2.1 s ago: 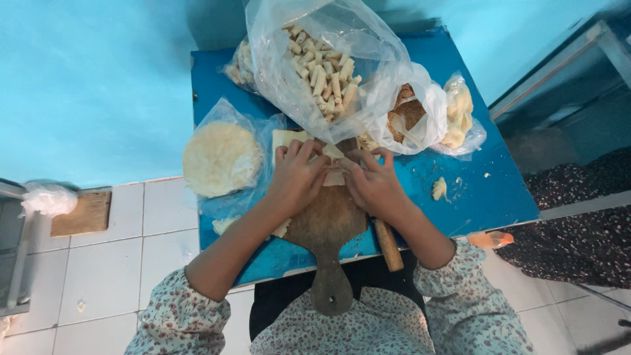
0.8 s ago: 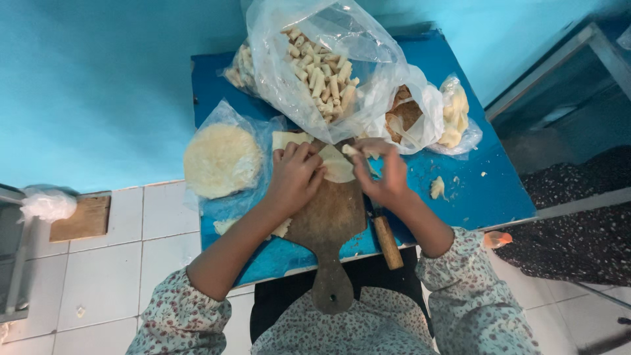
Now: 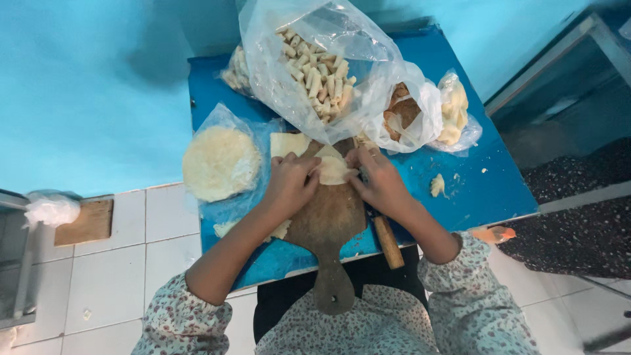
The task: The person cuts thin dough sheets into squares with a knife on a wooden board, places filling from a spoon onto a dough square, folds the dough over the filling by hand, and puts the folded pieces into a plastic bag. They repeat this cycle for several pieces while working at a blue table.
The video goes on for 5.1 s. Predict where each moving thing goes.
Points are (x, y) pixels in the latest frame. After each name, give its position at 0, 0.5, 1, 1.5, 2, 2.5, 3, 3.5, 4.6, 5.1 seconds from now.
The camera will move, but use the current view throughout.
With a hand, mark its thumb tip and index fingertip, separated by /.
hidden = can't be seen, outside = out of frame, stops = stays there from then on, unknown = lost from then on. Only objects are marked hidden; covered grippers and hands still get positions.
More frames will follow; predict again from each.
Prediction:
pale plastic spoon: (395, 126) (395, 126) (395, 126) (395, 126) (401, 126) (405, 120) (413, 118) (354, 170) (399, 126) (399, 126)
left hand: (317, 174)/(320, 165) (315, 179)/(316, 169) (315, 176)/(316, 167) (315, 178)/(315, 173) (310, 180)/(312, 171) (309, 179)/(309, 169) (308, 179)/(309, 168) (311, 178)/(309, 165) (325, 186)/(328, 177) (326, 186)/(329, 171)
right hand: (347, 178)/(351, 160) (350, 188)/(350, 165) (350, 173)/(351, 158) (356, 172)/(357, 158) (411, 136)/(417, 120) (407, 119)/(410, 107) (435, 113)/(445, 104) (374, 162)/(378, 156) (381, 159)/(388, 143) (350, 181)/(350, 163)

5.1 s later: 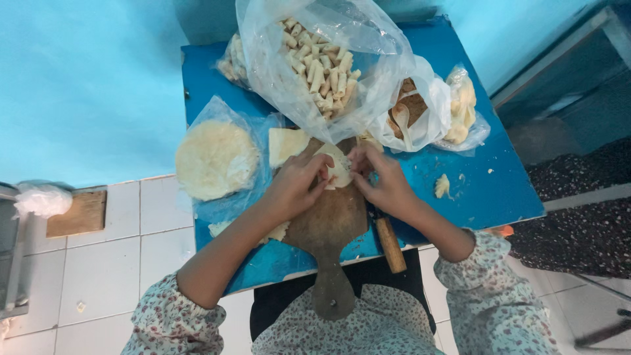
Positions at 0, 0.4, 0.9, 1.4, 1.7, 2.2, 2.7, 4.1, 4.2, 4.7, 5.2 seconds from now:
left hand: (326, 182)/(329, 167) (327, 182)/(325, 163) (325, 186)/(326, 180) (324, 187)/(327, 179) (323, 176)/(326, 170) (326, 179)/(324, 173) (318, 172)/(324, 167) (321, 169)/(319, 166) (321, 169)/(320, 166) (321, 168)/(320, 165) (319, 166)/(322, 160)
right hand: (350, 177)/(351, 159) (338, 174)/(348, 149) (344, 192)/(346, 168) (339, 180)/(345, 160) (340, 177)/(346, 153) (337, 185)/(339, 156) (340, 171)/(344, 145) (340, 167)/(339, 149) (340, 169)/(338, 156) (345, 174)/(341, 162) (346, 173)/(335, 151)

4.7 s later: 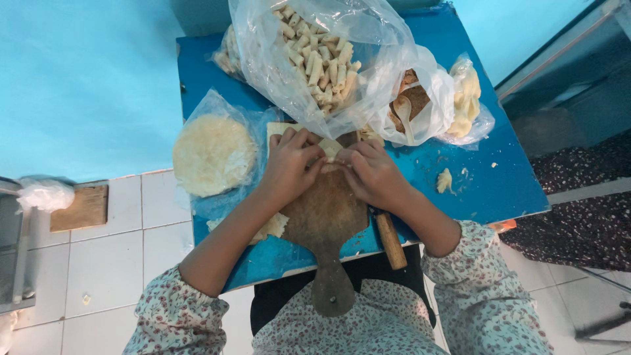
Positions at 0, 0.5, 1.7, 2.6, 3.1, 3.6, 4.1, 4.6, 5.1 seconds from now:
pale plastic spoon: (404, 113) (404, 113) (404, 113) (413, 104) (412, 99) (409, 96) (421, 93) (362, 138) (342, 152)
thin dough wrapper: (330, 164) (329, 158) (358, 146) hidden hidden hidden hidden hidden hidden
right hand: (345, 169)/(340, 157) (346, 168)/(335, 146) (364, 150)/(382, 144) (420, 116)/(431, 97) (424, 94)/(430, 89) (422, 90)/(427, 84) (450, 85)/(460, 75) (387, 122)/(396, 111) (362, 157)/(364, 154)

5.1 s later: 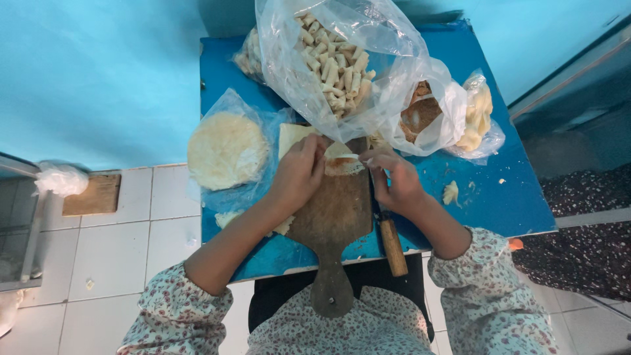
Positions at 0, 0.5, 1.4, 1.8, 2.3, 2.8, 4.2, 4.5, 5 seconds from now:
pale plastic spoon: (353, 158) (440, 113) (417, 132) stops
left hand: (322, 160)/(319, 150) (326, 164)/(330, 149) (323, 168)/(333, 149) (323, 168)/(333, 150) (325, 169)/(335, 153) (327, 174)/(331, 166) (324, 164)/(326, 158) (326, 162)/(327, 156) (330, 156)/(327, 149)
right hand: (372, 164)/(375, 161) (455, 116)/(475, 107) (353, 165)/(359, 142) (354, 160)/(358, 140) (339, 168)/(347, 149) (343, 176)/(344, 153) (342, 163)/(345, 145) (341, 161)/(352, 136) (338, 165)/(344, 150)

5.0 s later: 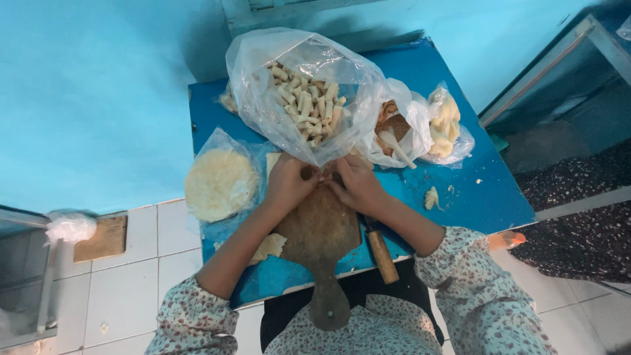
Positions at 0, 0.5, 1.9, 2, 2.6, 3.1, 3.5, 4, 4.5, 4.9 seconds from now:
thin dough wrapper: hidden hidden hidden hidden (292, 161) (323, 191) (317, 198) (318, 203) (330, 186) (327, 187)
left hand: (319, 175)/(316, 169) (315, 178)/(315, 171) (298, 172)/(290, 160) (298, 171)/(291, 161) (291, 156)/(288, 154) (317, 188)/(317, 182) (319, 190)/(321, 190) (320, 188)/(321, 189) (331, 193)/(326, 186) (328, 192)/(326, 187)
right hand: (327, 183)/(331, 168) (330, 180)/(330, 170) (335, 182)/(329, 174) (337, 169)/(335, 163) (330, 179)/(332, 169) (332, 183)/(343, 162) (333, 187)/(341, 175) (332, 190)/(336, 172) (333, 188)/(339, 166) (334, 187)/(343, 166)

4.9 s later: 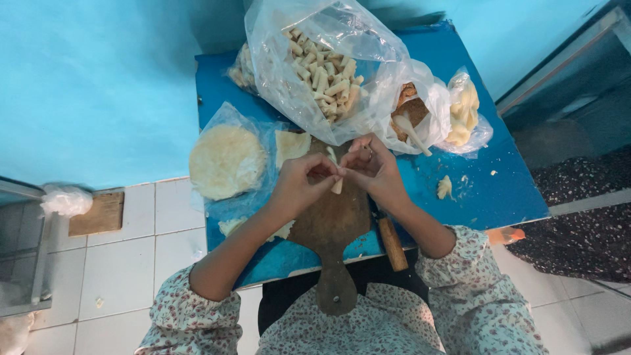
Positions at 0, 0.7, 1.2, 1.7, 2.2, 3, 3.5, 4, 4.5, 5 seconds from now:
thin dough wrapper: (335, 172) (336, 172) (335, 168) (351, 154) (365, 161) (329, 168) (328, 160) stops
thin dough wrapper: hidden hidden hidden (329, 155) (310, 234) (310, 234) (309, 236) (333, 197) (336, 173) (331, 173)
left hand: (336, 178)/(334, 172) (332, 169)/(328, 167) (332, 167)/(331, 166) (321, 162)/(318, 164) (328, 170)/(330, 187) (315, 162)/(312, 146) (313, 149)/(310, 140) (337, 198)/(336, 190) (338, 185)/(338, 171) (321, 173)/(314, 164)
right hand: (342, 172)/(353, 151) (346, 168)/(356, 148) (345, 169)/(354, 149) (367, 148)/(374, 136) (361, 179)/(367, 178) (342, 170)/(349, 156) (318, 226)/(314, 219) (344, 187)/(354, 163) (344, 185)/(362, 155) (342, 177)/(354, 145)

